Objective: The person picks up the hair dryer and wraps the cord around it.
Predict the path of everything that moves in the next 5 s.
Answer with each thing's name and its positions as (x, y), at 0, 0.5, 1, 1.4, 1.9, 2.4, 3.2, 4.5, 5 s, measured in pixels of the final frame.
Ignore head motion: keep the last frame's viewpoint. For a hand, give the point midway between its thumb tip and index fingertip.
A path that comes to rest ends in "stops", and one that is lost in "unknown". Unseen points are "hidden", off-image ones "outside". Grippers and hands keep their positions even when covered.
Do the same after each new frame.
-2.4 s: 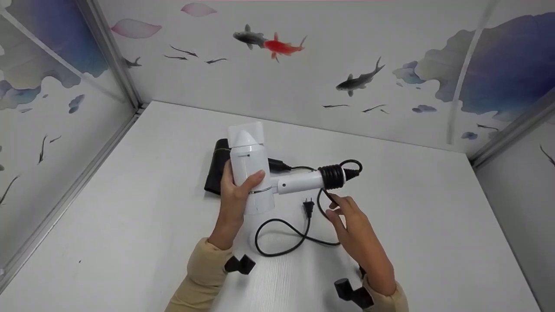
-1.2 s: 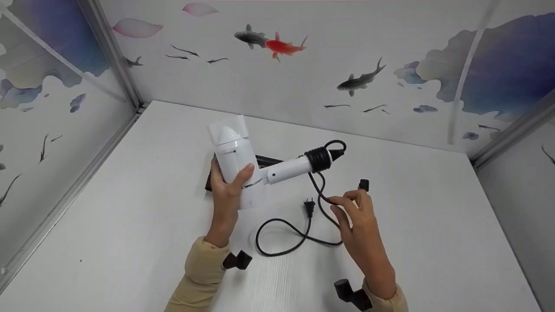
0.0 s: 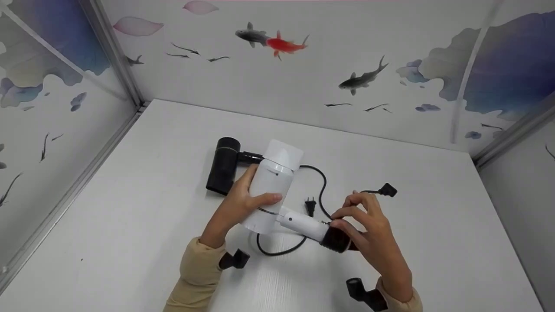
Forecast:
white hair dryer: (271, 188) (273, 193) (261, 182) (245, 170) (246, 171) (252, 173) (273, 190) stops
left hand: (280, 181) (281, 183) (269, 171) (252, 160) (254, 161) (261, 164) (283, 183) stops
right hand: (337, 221) (343, 225) (337, 220) (323, 218) (325, 219) (336, 211) (334, 226) (314, 240) (306, 238)

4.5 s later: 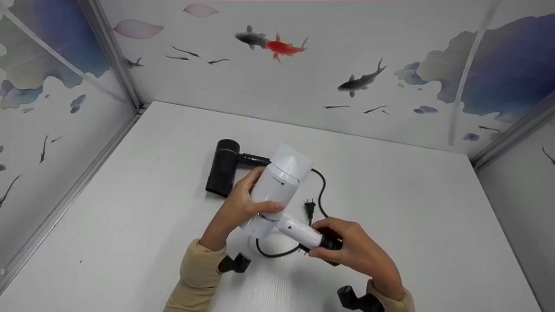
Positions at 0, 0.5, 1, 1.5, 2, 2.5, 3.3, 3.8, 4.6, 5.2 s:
white hair dryer: (274, 192) (275, 192) (321, 160) (384, 157) (405, 183) (404, 187) stops
black hair dryer: (224, 166) (224, 166) (224, 166) (224, 166) (224, 166) (224, 166) (224, 166) (225, 164) (226, 173) (229, 182)
left hand: (284, 187) (285, 185) (269, 165) (275, 175) (278, 178) (278, 179) (253, 167) (233, 164) (230, 175) (230, 179)
right hand: (314, 241) (305, 239) (334, 212) (376, 199) (396, 211) (397, 211) (403, 203) (378, 195) (355, 197) (352, 200)

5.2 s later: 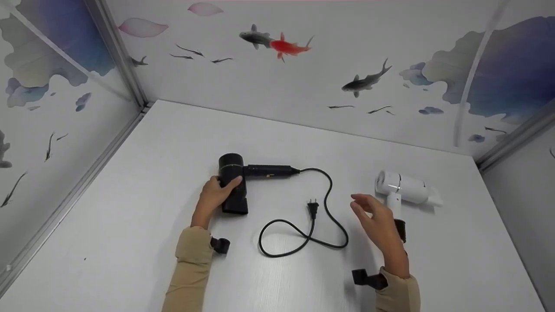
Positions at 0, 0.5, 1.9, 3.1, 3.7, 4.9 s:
black hair dryer: (232, 181) (243, 173) (274, 190) (265, 185) (267, 193) (251, 173)
left hand: (234, 178) (245, 169) (276, 174) (271, 171) (276, 178) (254, 160)
right hand: (355, 201) (364, 192) (361, 188) (362, 199) (372, 201) (342, 197)

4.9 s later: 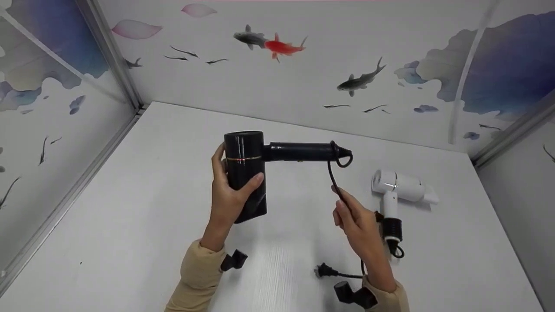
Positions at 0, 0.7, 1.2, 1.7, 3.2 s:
black hair dryer: (246, 174) (255, 181) (268, 192) (267, 198) (243, 175)
left hand: (249, 161) (262, 167) (277, 178) (277, 182) (243, 159)
right hand: (338, 196) (357, 201) (376, 200) (378, 201) (330, 203)

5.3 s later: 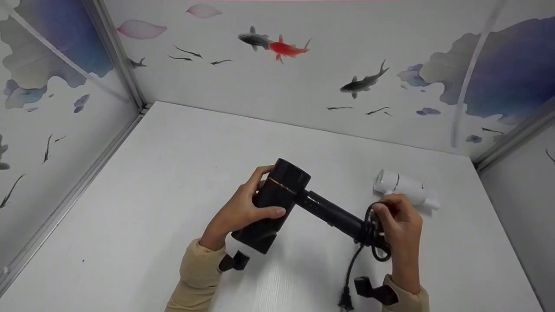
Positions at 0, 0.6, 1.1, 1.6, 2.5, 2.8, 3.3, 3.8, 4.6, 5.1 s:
black hair dryer: (272, 204) (266, 190) (257, 180) (259, 181) (273, 193) (278, 202) (277, 209) (271, 201) (258, 181) (262, 184)
left hand: (286, 188) (273, 173) (260, 164) (262, 164) (281, 177) (289, 185) (292, 195) (282, 184) (259, 165) (265, 166)
right hand: (379, 202) (361, 202) (338, 205) (335, 208) (367, 205) (378, 205) (382, 216) (374, 208) (339, 204) (344, 211)

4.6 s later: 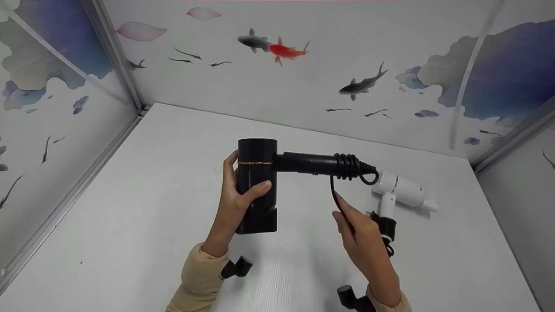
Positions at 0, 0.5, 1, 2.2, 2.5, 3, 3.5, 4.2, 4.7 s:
black hair dryer: (258, 183) (261, 185) (271, 192) (274, 207) (268, 196) (259, 183) (263, 187) (275, 199) (277, 213)
left hand: (259, 166) (264, 168) (278, 175) (285, 189) (275, 177) (261, 167) (268, 169) (285, 182) (292, 197)
right hand: (338, 206) (343, 213) (359, 208) (382, 209) (360, 209) (334, 210) (337, 212) (357, 211) (364, 221)

